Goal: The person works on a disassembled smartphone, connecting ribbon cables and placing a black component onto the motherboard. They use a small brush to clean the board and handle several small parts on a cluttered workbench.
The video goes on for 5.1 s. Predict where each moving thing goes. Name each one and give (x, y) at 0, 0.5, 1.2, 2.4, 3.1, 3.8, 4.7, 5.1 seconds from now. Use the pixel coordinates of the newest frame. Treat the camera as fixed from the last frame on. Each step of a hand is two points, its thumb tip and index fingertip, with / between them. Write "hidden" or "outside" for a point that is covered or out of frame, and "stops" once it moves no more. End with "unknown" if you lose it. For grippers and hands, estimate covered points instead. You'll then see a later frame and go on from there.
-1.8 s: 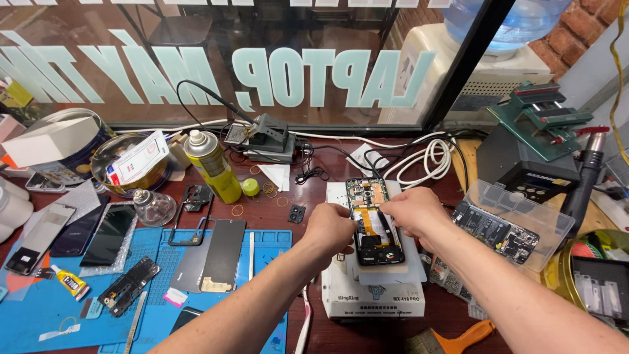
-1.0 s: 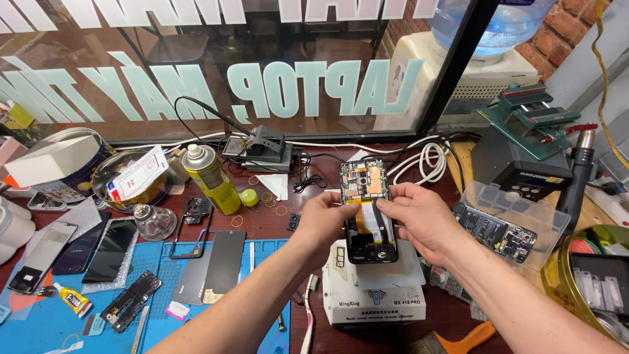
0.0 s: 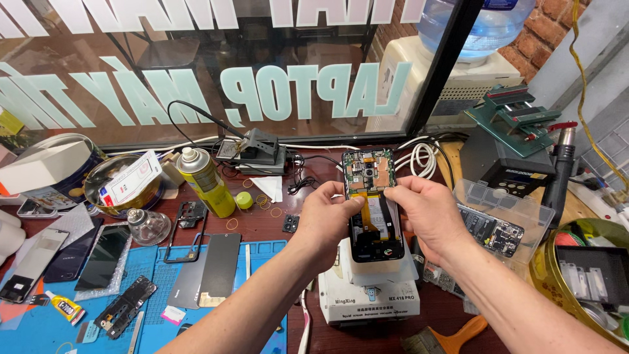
opened smartphone with exposed motherboard: (374, 206) (371, 211) (373, 213) (369, 209) (373, 212) (374, 205) (372, 219) (370, 221)
left hand: (361, 198)/(358, 195) (362, 200)/(359, 198) (362, 199)/(362, 197) (363, 199)/(361, 196) (357, 204)/(362, 200) (362, 225)/(370, 205) (359, 235)/(348, 221) (355, 237)/(343, 221)
right hand: (389, 189)/(385, 191) (385, 195)/(383, 194) (382, 196)/(382, 198) (392, 190)/(380, 192) (393, 208)/(380, 203) (397, 202)/(382, 191) (389, 218)/(387, 208) (385, 221)/(385, 208)

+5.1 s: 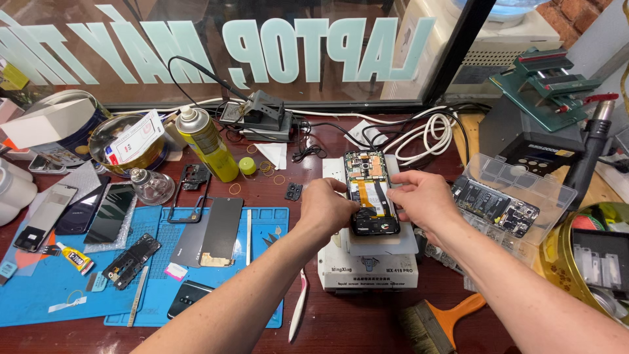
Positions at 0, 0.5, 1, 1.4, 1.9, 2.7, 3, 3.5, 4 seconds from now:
black motherboard cover with foil sheet: (132, 261) (132, 261) (132, 261) (132, 261) (132, 261) (132, 261) (141, 246) (201, 152) (332, 129)
left hand: (356, 208)/(345, 192) (358, 209)/(346, 194) (360, 210)/(346, 184) (360, 210)/(346, 180) (360, 210)/(348, 180) (163, 240)/(162, 231) (132, 254)/(126, 245) (207, 174)/(210, 179) (330, 145)/(323, 147)
right hand: (388, 194)/(390, 180) (387, 197)/(392, 183) (388, 197)/(392, 186) (389, 197)/(392, 184) (390, 196)/(393, 186) (293, 188)/(286, 162) (252, 186)/(248, 166) (239, 171)/(244, 172) (362, 139)/(360, 138)

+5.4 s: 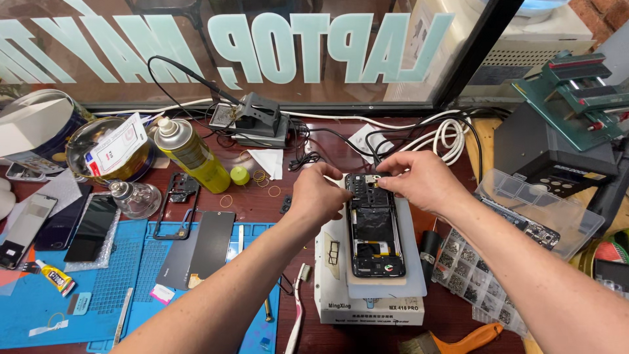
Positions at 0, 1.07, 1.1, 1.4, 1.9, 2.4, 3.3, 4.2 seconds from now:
left hand: (348, 196)/(339, 181) (353, 183)/(347, 177) (353, 183)/(347, 177) (354, 186)/(352, 177) (371, 189)/(351, 172) (380, 200)/(369, 171) (383, 203)/(380, 176) (384, 205)/(379, 179)
right hand: (381, 184)/(378, 174) (383, 184)/(384, 178) (384, 183)/(384, 179) (385, 184)/(386, 178) (382, 176)/(382, 174) (385, 180)/(384, 177) (387, 185)/(380, 170) (386, 203)/(380, 174)

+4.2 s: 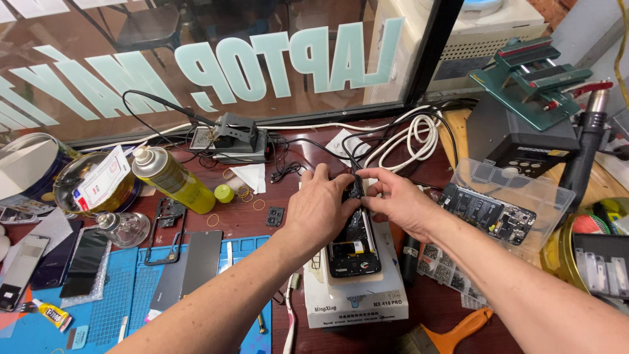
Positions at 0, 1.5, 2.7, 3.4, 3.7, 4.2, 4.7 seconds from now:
left hand: (359, 206)/(353, 181) (331, 205)/(319, 198) (327, 182)/(326, 184) (326, 183)/(325, 185) (327, 185)/(326, 186) (331, 201)/(320, 182) (245, 248)/(241, 254)
right hand: (363, 204)/(356, 177) (334, 190)/(349, 182) (359, 179)/(356, 178) (361, 181)/(357, 181) (360, 184)/(357, 181) (359, 182)/(355, 177) (352, 192)/(349, 182)

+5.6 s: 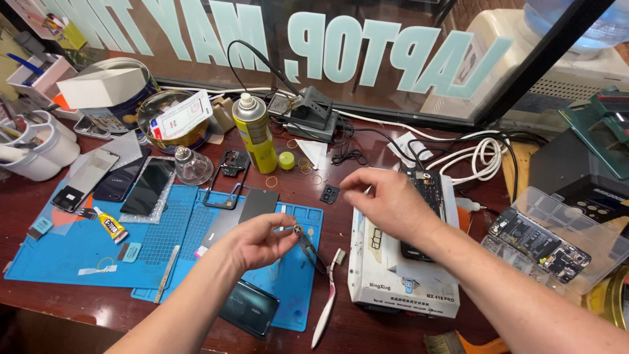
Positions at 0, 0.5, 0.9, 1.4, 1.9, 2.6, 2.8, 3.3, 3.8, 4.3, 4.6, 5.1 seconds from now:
small gold screwdriver: (306, 245) (306, 167) (312, 169) (324, 177) (408, 186) (483, 198) (468, 213) (465, 215) (479, 203) (495, 219) (493, 225) (491, 229)
left hand: (291, 222)/(291, 223) (279, 181)/(280, 169) (272, 179)/(287, 165) (297, 198)/(297, 194) (289, 182)/(291, 181) (407, 219)/(400, 175) (423, 217)/(418, 191) (423, 226)/(419, 195) (427, 240)/(427, 196) (422, 234)/(421, 188) stops
right hand: (348, 198)/(344, 187) (328, 172)/(324, 167) (345, 165)/(338, 168) (336, 173)/(335, 176) (426, 179)/(418, 192) (469, 206)/(463, 206) (450, 213)/(448, 202) (442, 218)/(435, 197) (461, 205)/(464, 215) (474, 219)/(485, 188) (471, 221)/(481, 191) (472, 225)/(485, 196)

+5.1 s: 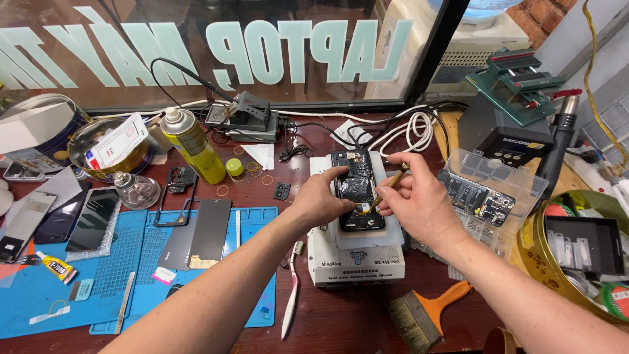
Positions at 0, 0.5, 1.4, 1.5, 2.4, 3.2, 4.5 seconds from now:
left hand: (352, 208)/(345, 168) (352, 207)/(345, 167) (349, 208)/(343, 169) (347, 208)/(342, 169) (348, 208)/(340, 168) (319, 178)/(349, 180) (353, 221)/(358, 206)
right hand: (381, 189)/(388, 162) (363, 197)/(372, 184) (371, 191)/(350, 181) (373, 186)/(353, 181) (368, 194)/(354, 180) (411, 168)/(409, 156) (389, 187)/(386, 167)

